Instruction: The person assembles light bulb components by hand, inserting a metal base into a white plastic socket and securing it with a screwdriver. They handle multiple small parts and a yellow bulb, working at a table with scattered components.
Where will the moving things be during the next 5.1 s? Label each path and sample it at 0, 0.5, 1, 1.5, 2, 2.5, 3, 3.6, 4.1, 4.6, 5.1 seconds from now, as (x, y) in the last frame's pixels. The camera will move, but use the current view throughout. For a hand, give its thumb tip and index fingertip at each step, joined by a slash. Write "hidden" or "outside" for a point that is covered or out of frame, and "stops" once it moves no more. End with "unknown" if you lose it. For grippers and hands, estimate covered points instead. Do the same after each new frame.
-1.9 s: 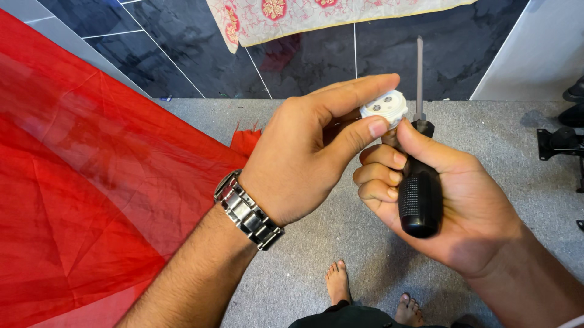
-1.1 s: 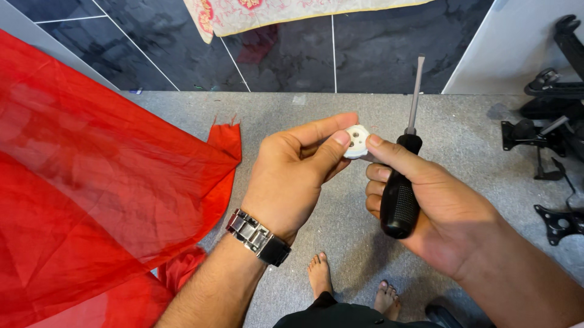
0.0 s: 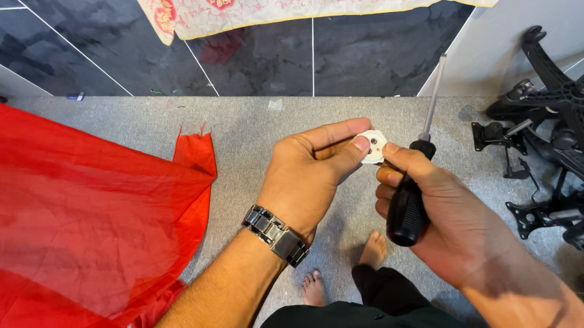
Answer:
black-handled screwdriver: (419, 162) (427, 93) outside outside outside outside outside outside outside outside outside
white bulb socket with brass collar: (371, 147) (382, 76) outside outside outside outside outside outside outside outside outside
left hand: (366, 145)/(369, 126) (374, 61)/(382, 52) outside outside outside outside outside outside outside outside outside
right hand: (389, 147)/(393, 166) (402, 81)/(396, 101) outside outside outside outside outside outside outside outside outside

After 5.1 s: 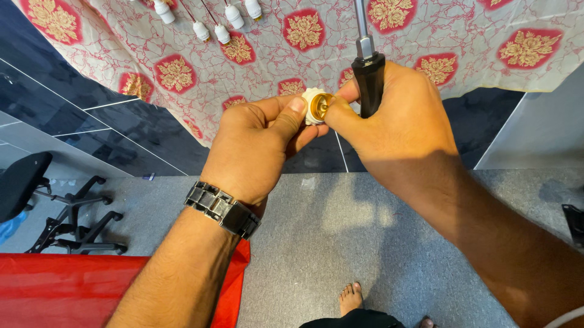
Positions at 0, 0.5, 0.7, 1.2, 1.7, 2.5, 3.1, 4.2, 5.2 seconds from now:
black-handled screwdriver: (369, 73) (382, 82) (398, 94) (416, 96) (419, 95) (386, 132) (395, 153) (377, 89) (392, 17)
white bulb socket with brass collar: (316, 106) (320, 99) (325, 96) (338, 102) (338, 100) (338, 130) (347, 144) (334, 82) (360, 26)
left hand: (302, 102)/(319, 100) (325, 106)/(325, 100) (338, 111)/(326, 93) (341, 120)/(342, 92) (342, 121)/(343, 91) (339, 152)/(337, 113) (358, 166)/(337, 113) (340, 100)/(333, 63) (349, 18)/(355, 17)
right hand: (331, 103)/(346, 108) (338, 106)/(351, 111) (350, 105)/(344, 105) (360, 110)/(346, 98) (362, 110)/(356, 98) (360, 116)/(355, 146) (371, 135)/(373, 159) (356, 81)/(351, 106) (373, 24)/(380, 39)

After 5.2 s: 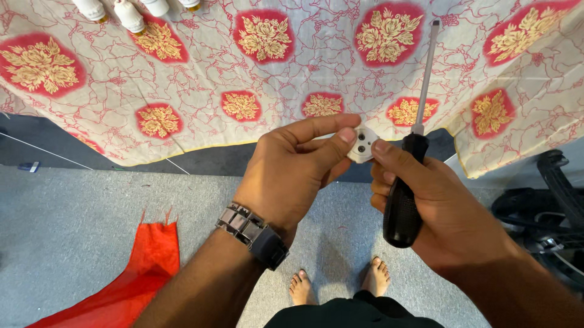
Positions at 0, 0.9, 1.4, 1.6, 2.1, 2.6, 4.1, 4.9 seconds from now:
black-handled screwdriver: (412, 149) (465, 133) (503, 116) (529, 102) (569, 78) outside outside (572, 95)
white bulb socket with brass collar: (361, 145) (409, 119) (454, 93) (482, 74) (517, 37) (503, 23) (499, 63) (496, 77)
left hand: (350, 137)/(355, 125) (390, 101)/(399, 105) (431, 80)/(436, 87) (459, 59)/(462, 73) (532, 53)/(522, 19) (517, 40)/(515, 11) (543, 84)/(543, 61) (537, 79)/(522, 79)
right hand: (382, 148)/(388, 171) (441, 125)/(436, 148) (465, 109)/(466, 126) (498, 90)/(480, 111) (521, 69)/(490, 68) (544, 94)/(551, 78) outside/(545, 48) (565, 73)/(525, 59)

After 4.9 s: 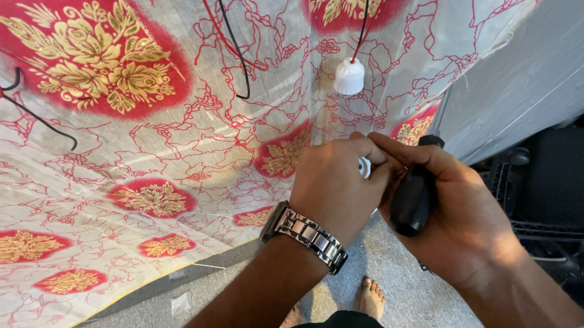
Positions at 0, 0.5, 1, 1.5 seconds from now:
black-handled screwdriver: (424, 164) (426, 177) (428, 182) (431, 182)
white bulb socket with brass collar: (364, 167) (366, 166) (369, 164) (339, 153)
left hand: (393, 164)/(383, 163) (388, 168)/(375, 167) (395, 160)/(388, 158) (377, 145)/(378, 156)
right hand: (411, 149)/(380, 139) (413, 156)/(381, 150) (404, 162)/(386, 152) (406, 160)/(394, 151)

